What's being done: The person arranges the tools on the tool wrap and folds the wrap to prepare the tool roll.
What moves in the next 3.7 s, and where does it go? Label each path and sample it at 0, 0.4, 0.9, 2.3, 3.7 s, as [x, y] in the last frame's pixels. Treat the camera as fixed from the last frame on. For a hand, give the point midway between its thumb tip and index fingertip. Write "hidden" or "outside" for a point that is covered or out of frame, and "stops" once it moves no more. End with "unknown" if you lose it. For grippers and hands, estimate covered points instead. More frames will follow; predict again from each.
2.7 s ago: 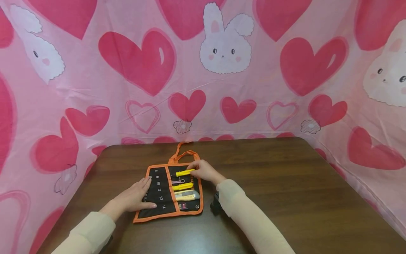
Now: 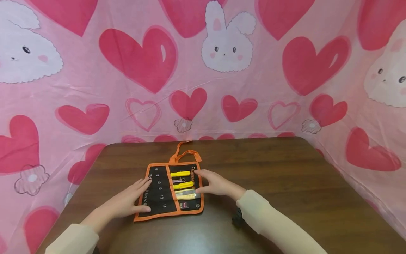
black tool wrap with orange trim: [170, 191] [170, 191] [171, 191] [170, 183] [173, 179]
left hand: [150, 197] [147, 213] [142, 222] [140, 180] [144, 182]
right hand: [194, 182] [200, 205] [202, 213] [201, 183] [198, 178]

